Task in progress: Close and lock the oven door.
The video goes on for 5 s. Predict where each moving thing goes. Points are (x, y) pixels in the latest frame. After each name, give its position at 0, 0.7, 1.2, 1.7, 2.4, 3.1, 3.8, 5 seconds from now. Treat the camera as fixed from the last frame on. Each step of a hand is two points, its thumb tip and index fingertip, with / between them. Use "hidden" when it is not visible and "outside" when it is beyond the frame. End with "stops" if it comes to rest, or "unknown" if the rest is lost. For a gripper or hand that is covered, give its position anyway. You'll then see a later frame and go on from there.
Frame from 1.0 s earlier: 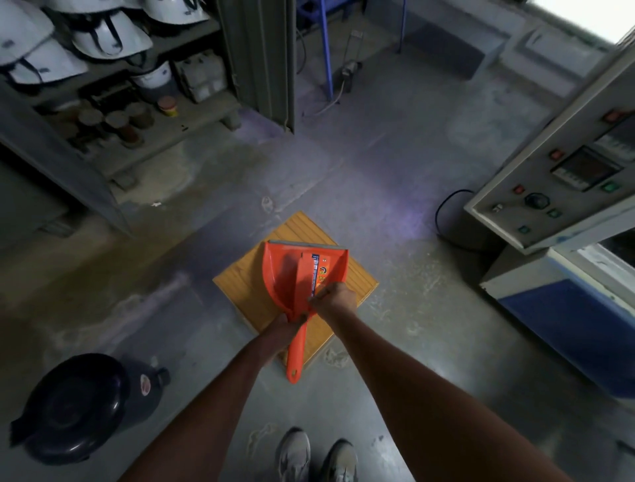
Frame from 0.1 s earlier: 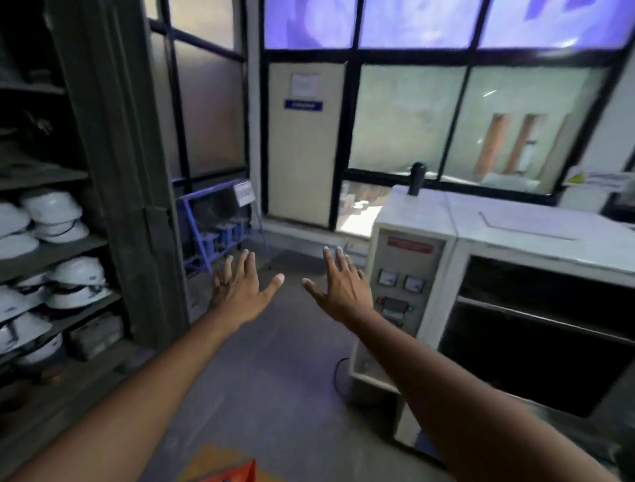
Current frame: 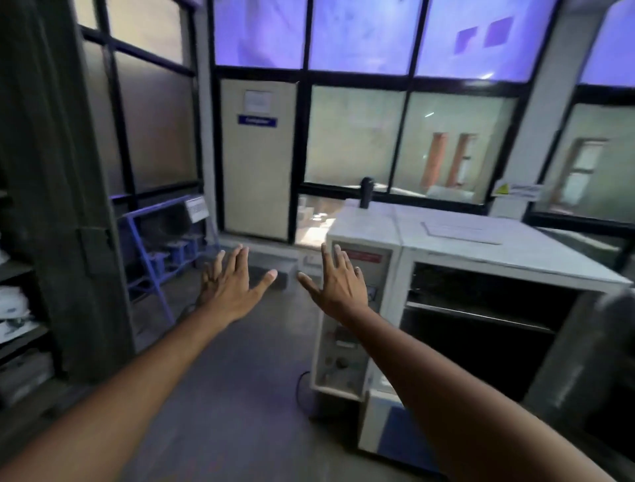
blue oven door: (587, 383) outside outside outside (511, 345) (505, 313) (499, 306) (486, 310)
small metal key: hidden hidden hidden hidden (408, 337) (408, 337) (408, 337) (412, 320)
left hand: (274, 270)/(244, 246) (563, 314)/(519, 291) outside (626, 343)/(582, 318) (476, 291)/(459, 276) (418, 260)/(412, 245) (413, 263)/(412, 246) (412, 264)/(413, 249)
right hand: (302, 272)/(327, 242) outside outside outside (503, 291)/(511, 283) (469, 271)/(473, 256) (445, 333)/(450, 338) (406, 328)/(406, 338)

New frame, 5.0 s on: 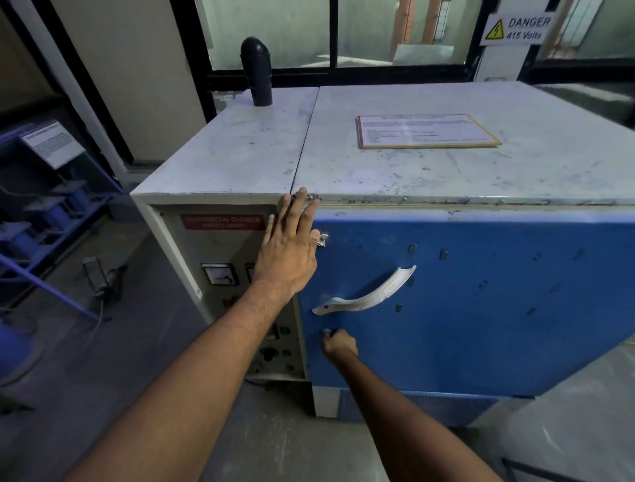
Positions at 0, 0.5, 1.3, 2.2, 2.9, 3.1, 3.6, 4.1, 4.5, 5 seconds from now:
blue oven door: (461, 303) (480, 329) hidden hidden hidden hidden hidden hidden hidden hidden
small metal key: (326, 335) (323, 374) hidden hidden hidden hidden hidden hidden hidden hidden
left hand: (311, 233)/(310, 198) (309, 242)/(292, 202) outside outside outside outside outside outside outside outside
right hand: (328, 328)/(333, 339) (453, 282)/(476, 290) outside outside outside outside outside outside outside outside

